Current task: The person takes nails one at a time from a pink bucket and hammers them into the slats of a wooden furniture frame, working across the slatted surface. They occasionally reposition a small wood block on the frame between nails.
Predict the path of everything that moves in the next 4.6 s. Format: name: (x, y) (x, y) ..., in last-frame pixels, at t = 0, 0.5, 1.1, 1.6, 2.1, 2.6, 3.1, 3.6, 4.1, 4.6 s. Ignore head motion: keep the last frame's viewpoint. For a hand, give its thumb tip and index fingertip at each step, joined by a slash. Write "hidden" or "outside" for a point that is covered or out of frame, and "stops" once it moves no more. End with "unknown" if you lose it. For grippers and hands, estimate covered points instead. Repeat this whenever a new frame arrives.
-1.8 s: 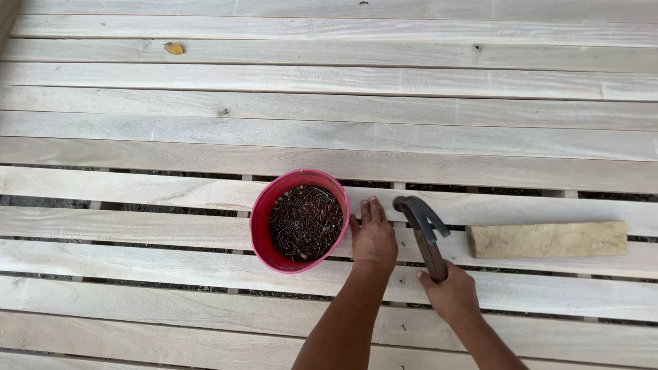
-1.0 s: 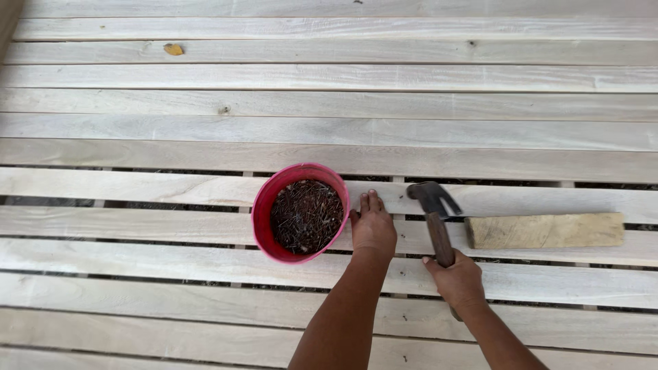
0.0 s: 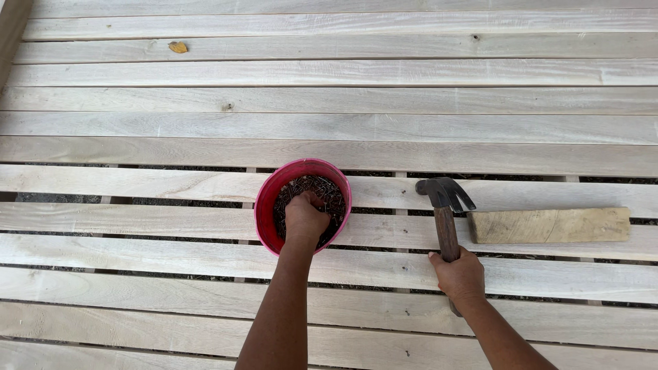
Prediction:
claw hammer with wooden handle: (445, 226) (446, 227) (446, 227) (448, 205) (438, 208) (436, 211) (435, 211) (435, 212) (433, 202) (436, 193)
small metal nail: hidden (320, 198) (318, 202) (326, 157) (391, 155) (396, 161) stops
left hand: (323, 217)/(321, 207) (322, 199)/(320, 194) (315, 201)/(317, 189) (323, 162)/(322, 160) (390, 158)/(389, 156) (393, 165)/(393, 165) (395, 167)/(395, 167) (393, 171)/(395, 168) (394, 170)/(394, 170) (384, 181)/(380, 164)
right hand: (429, 254)/(438, 267) (430, 254)/(438, 268) (429, 254)/(438, 269) (431, 236)/(441, 246) (427, 237)/(437, 247) (424, 241)/(435, 253) (424, 241)/(434, 253) (424, 241)/(435, 253) (418, 231)/(430, 243) (421, 220)/(433, 232)

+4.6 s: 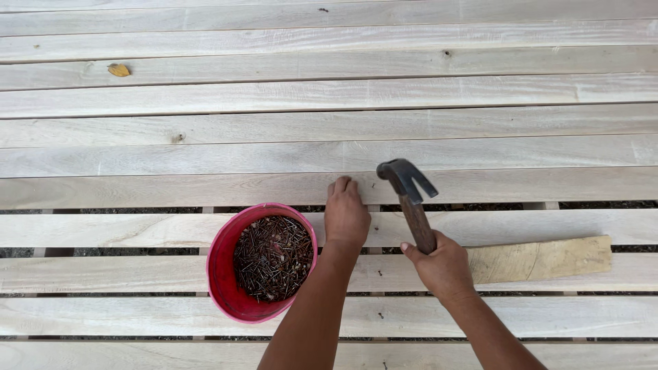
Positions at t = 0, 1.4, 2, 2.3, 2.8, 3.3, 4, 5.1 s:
claw hammer with wooden handle: (414, 214) (423, 215) (431, 215) (432, 214) (429, 214) (428, 213) (427, 216) (420, 204)
pink bucket of nails: (262, 262) (262, 262) (268, 259) (263, 216) stops
small metal nail: hidden hidden hidden hidden hidden (289, 194) (283, 201) (315, 154)
left hand: (361, 200)/(356, 181) (376, 219)/(357, 189) (299, 216)/(290, 209) (313, 197)/(285, 172) (299, 195)/(301, 193) (284, 192)/(288, 185) (280, 198)/(289, 191) (313, 153)/(313, 136)
right hand: (400, 244)/(413, 254) (406, 244)/(415, 256) (414, 243)/(426, 257) (416, 243)/(427, 257) (414, 243)/(425, 258) (413, 242)/(423, 257) (413, 244)/(423, 261) (406, 235)/(417, 245)

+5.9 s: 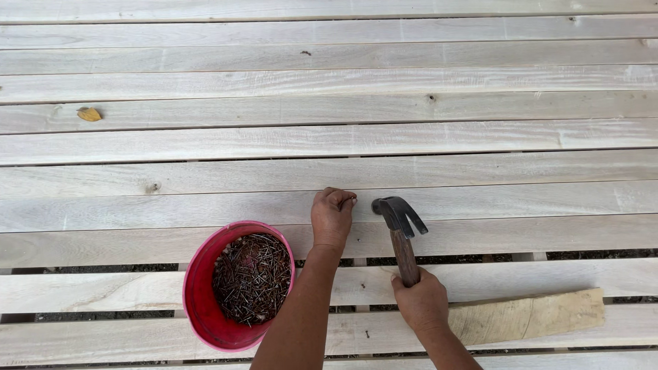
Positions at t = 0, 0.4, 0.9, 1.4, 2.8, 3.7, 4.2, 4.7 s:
claw hammer with wooden handle: (402, 245) (402, 246) (402, 249) (393, 244) (403, 230) (414, 240) (408, 224) (403, 212)
left hand: (354, 198)/(354, 198) (355, 205)/(356, 204) (359, 207)/(359, 207) (359, 207)/(357, 206) (348, 223)/(346, 197) (347, 231)/(364, 195) (351, 223)/(340, 192) (353, 224)/(343, 192)
right hand: (393, 277)/(401, 284) (393, 279)/(401, 287) (391, 281)/(399, 293) (386, 276)/(397, 285) (390, 265)/(403, 278) (398, 273)/(410, 287) (393, 260)/(407, 272) (389, 249)/(401, 260)

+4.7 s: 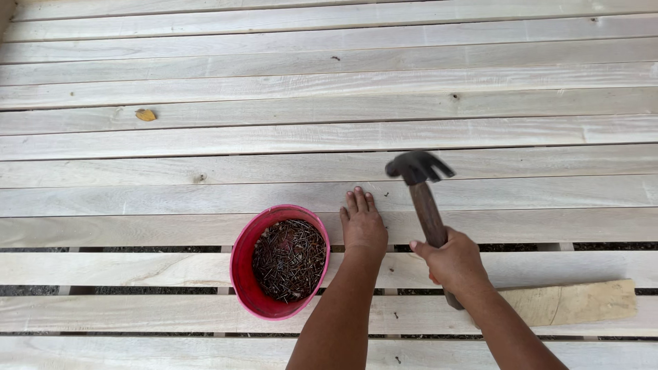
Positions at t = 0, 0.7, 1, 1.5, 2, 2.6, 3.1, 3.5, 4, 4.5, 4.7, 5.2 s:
claw hammer with wooden handle: (427, 208) (421, 218) (430, 232) (430, 227) (431, 225) (435, 224) (437, 225) (438, 225) (439, 225) (441, 225) (441, 225) (436, 231)
small metal nail: hidden hidden hidden hidden hidden hidden hidden hidden hidden hidden (317, 226) (304, 223)
left hand: (376, 221)/(366, 191) (377, 216)/(368, 187) (373, 213)/(366, 186) (312, 232)/(305, 222) (307, 233)/(305, 225) (302, 231)/(299, 211) (305, 237)/(311, 229) (317, 242)/(312, 234) (325, 244)/(320, 221) (320, 238)/(320, 231) (316, 227)/(314, 221) (302, 221)/(304, 218)
right hand: (412, 244)/(424, 255) (416, 257)/(429, 263) (417, 264)/(428, 276) (417, 259)/(428, 267) (418, 256)/(428, 267) (421, 256)/(430, 267) (423, 256)/(433, 269) (423, 256)/(433, 269) (424, 254)/(433, 266) (425, 254)/(436, 265) (426, 254)/(437, 266) (421, 260)/(430, 271)

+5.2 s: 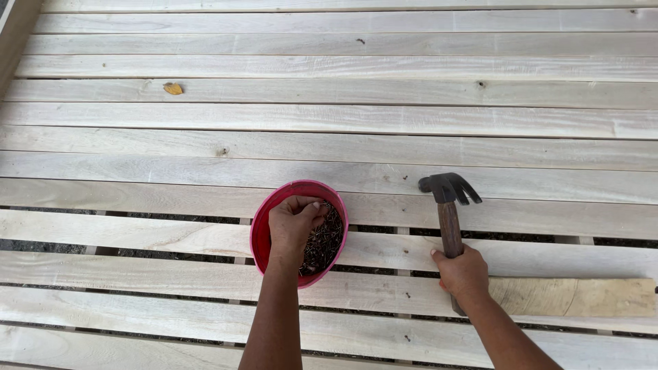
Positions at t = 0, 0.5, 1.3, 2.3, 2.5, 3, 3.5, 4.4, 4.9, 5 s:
claw hammer with wooden handle: (449, 223) (443, 204) (436, 211) (439, 193) (453, 181) (456, 179) (431, 192) (446, 225) (459, 250) (457, 258)
pink bucket of nails: (299, 233) (299, 233) (299, 233) (299, 233) (299, 233) (299, 233) (299, 233) (299, 233) (302, 237) (299, 250)
small metal nail: (319, 205) (371, 152) (402, 148) stops
left hand: (317, 203)/(319, 201) (360, 159)/(362, 157) (394, 159)/(394, 160) (399, 167)/(395, 160) (380, 182)/(376, 165) (384, 190)/(377, 167) (385, 188)/(379, 169) (324, 196)/(328, 187) (327, 244)/(319, 229) (322, 254)/(317, 238)
right hand: (432, 250)/(440, 262) (426, 235)/(437, 246) (423, 241)/(432, 252) (424, 222)/(437, 234) (431, 213)/(444, 227) (426, 208)/(435, 223) (420, 216)/(429, 228) (425, 253)/(434, 267) (433, 272)/(445, 288) (429, 283)/(442, 299)

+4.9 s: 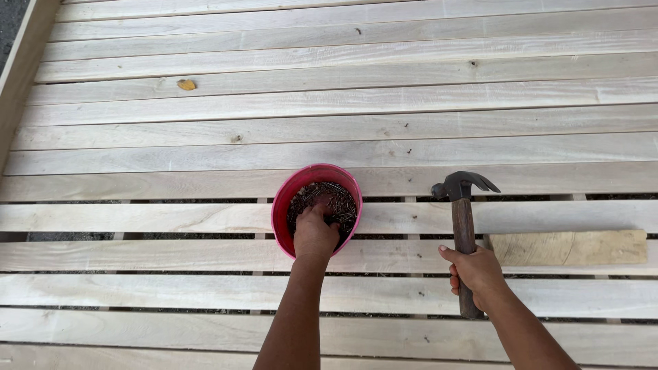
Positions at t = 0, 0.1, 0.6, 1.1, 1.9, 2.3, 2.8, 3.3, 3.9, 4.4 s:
claw hammer with wooden handle: (463, 224) (461, 231) (399, 292) (377, 335) outside outside outside outside outside outside
pink bucket of nails: (317, 212) (315, 224) (308, 269) (298, 278) (285, 318) stops
small metal nail: hidden hidden hidden (315, 254) (329, 281) (270, 342) outside outside outside outside
left hand: (336, 227)/(328, 215) (332, 238)/(327, 223) (321, 264)/(322, 259) (314, 250)/(319, 247) (328, 281)/(332, 278) (265, 344)/(269, 338) outside outside outside outside
right hand: (439, 247)/(452, 262) (436, 257)/(449, 271) (386, 323)/(404, 337) outside outside outside outside outside outside outside

